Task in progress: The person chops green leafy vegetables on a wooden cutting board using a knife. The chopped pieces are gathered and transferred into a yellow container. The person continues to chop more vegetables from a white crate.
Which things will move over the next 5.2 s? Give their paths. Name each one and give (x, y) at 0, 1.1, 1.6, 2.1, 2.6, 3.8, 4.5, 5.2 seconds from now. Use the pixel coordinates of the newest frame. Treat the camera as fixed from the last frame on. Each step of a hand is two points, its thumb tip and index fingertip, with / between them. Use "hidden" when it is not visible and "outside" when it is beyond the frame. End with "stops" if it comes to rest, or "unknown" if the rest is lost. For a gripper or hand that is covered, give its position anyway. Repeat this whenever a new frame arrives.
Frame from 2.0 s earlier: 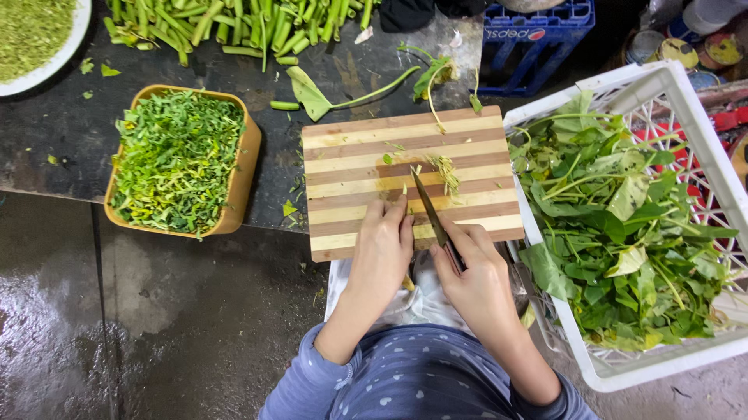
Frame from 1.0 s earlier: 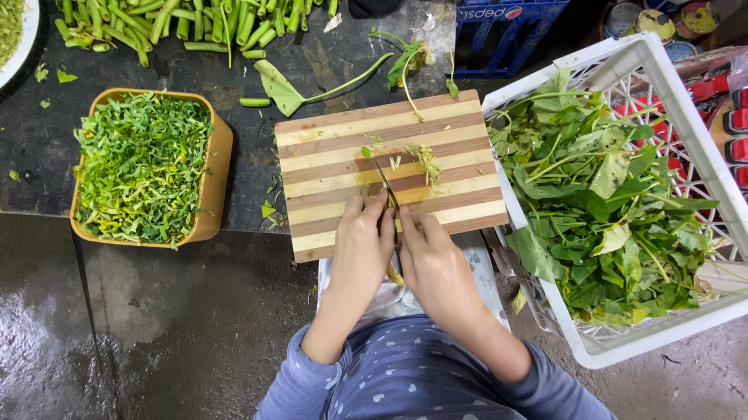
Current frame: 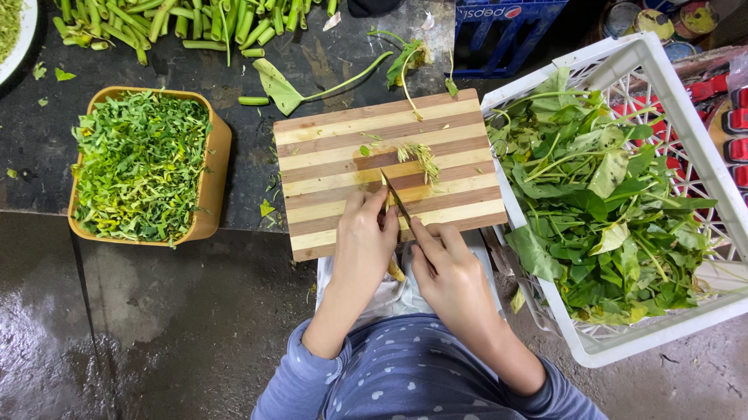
small kitchen knife: (406, 217) (404, 210) (402, 218) (389, 193) (408, 211) (391, 209) (399, 217) (401, 220)
right hand: (415, 250)/(415, 220) (414, 243)/(412, 211) (414, 251)/(410, 222) (395, 232)/(397, 200) (417, 240)/(416, 215) (401, 252)/(401, 218) (411, 250)/(409, 222) (413, 261)/(410, 228)

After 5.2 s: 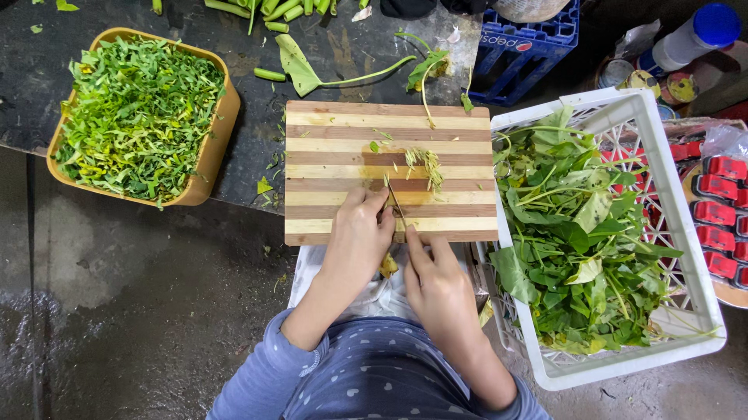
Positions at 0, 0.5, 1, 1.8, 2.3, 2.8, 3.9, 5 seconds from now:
small kitchen knife: (403, 220) (401, 214) (392, 194) (408, 211) (400, 201) (424, 217) (407, 224) (393, 198)
yellow squash blossom with pale stem: (387, 212) (387, 214) (387, 216) (394, 214) (392, 212) (395, 231) (396, 239) (393, 238)
right hand: (408, 262)/(410, 230) (408, 250)/(410, 220) (396, 234)/(399, 200) (414, 246)/(414, 218) (403, 238)/(408, 202) (427, 253)/(431, 226) (413, 265)/(415, 233) (404, 235)/(401, 202)

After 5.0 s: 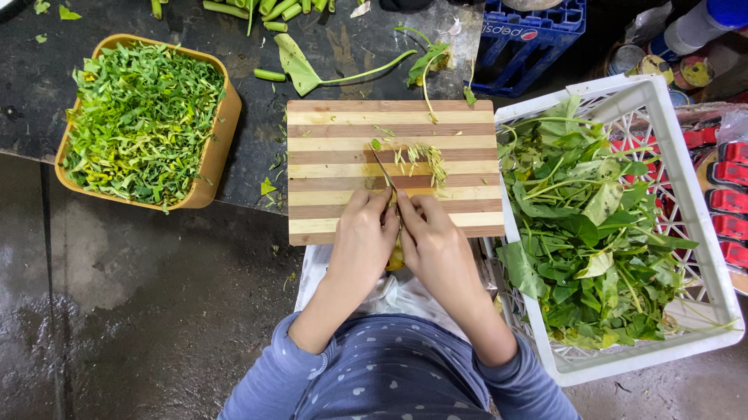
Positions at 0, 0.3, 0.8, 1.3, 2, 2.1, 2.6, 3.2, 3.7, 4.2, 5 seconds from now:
small kitchen knife: (393, 190) (410, 221) (409, 206) (401, 207) (417, 204) (412, 204) (403, 208) (417, 210) (410, 219) (407, 212) (406, 220)
right hand: (405, 227)/(401, 195) (418, 259)/(418, 231) (416, 241)/(418, 213) (409, 245)/(410, 214) (419, 236)/(422, 205) (417, 238)/(420, 206) (408, 253)/(411, 218) (423, 249)/(426, 221) (416, 259)/(418, 226) (413, 258)/(415, 221) (412, 256)/(415, 228)

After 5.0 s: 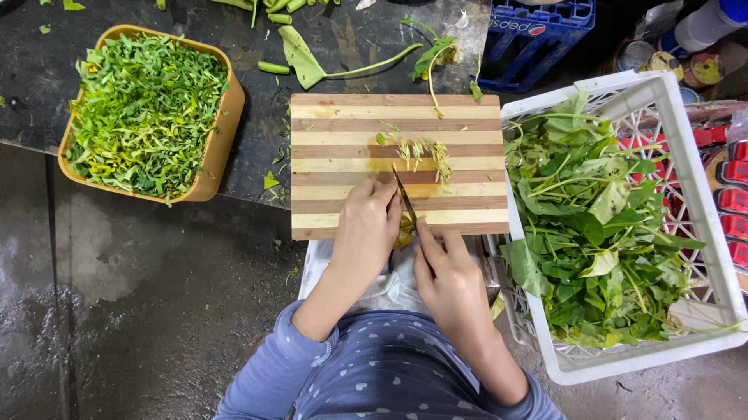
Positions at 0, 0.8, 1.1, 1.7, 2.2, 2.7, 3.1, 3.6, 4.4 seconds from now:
small kitchen knife: (411, 213) (410, 218) (414, 202) (403, 199) (411, 219) (406, 213) (397, 187) (420, 203) (401, 189)
right hand: (418, 250)/(421, 222) (415, 265)/(418, 236) (417, 237)/(422, 210) (406, 241)/(411, 206) (417, 253)/(420, 227) (412, 250)/(413, 223) (402, 225)/(405, 194) (426, 239)/(429, 213) (405, 227)/(407, 194)

